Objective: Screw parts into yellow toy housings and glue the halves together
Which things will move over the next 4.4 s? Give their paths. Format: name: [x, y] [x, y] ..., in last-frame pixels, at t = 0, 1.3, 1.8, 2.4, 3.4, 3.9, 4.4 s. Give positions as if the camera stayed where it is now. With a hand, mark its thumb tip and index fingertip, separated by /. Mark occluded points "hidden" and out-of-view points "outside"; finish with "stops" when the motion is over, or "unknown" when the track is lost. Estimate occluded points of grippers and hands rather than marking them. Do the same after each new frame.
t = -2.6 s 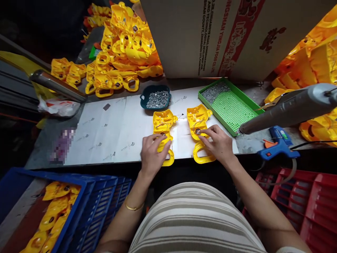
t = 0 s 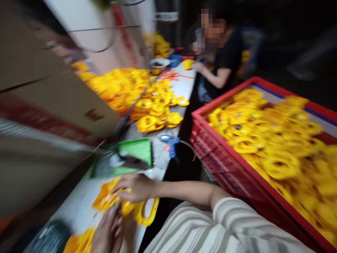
yellow toy housing half with ring handle: [124, 200] [122, 204] [125, 200] [126, 198] [119, 206] stops
left hand: [119, 208]/[120, 207] [125, 216]/[110, 214] [124, 217]/[117, 207] [128, 209]/[118, 201] [99, 236]/[98, 230] unknown
right hand: [114, 194]/[110, 195] [130, 203]/[128, 200] [129, 204]/[129, 200] [132, 202]/[130, 200] unknown

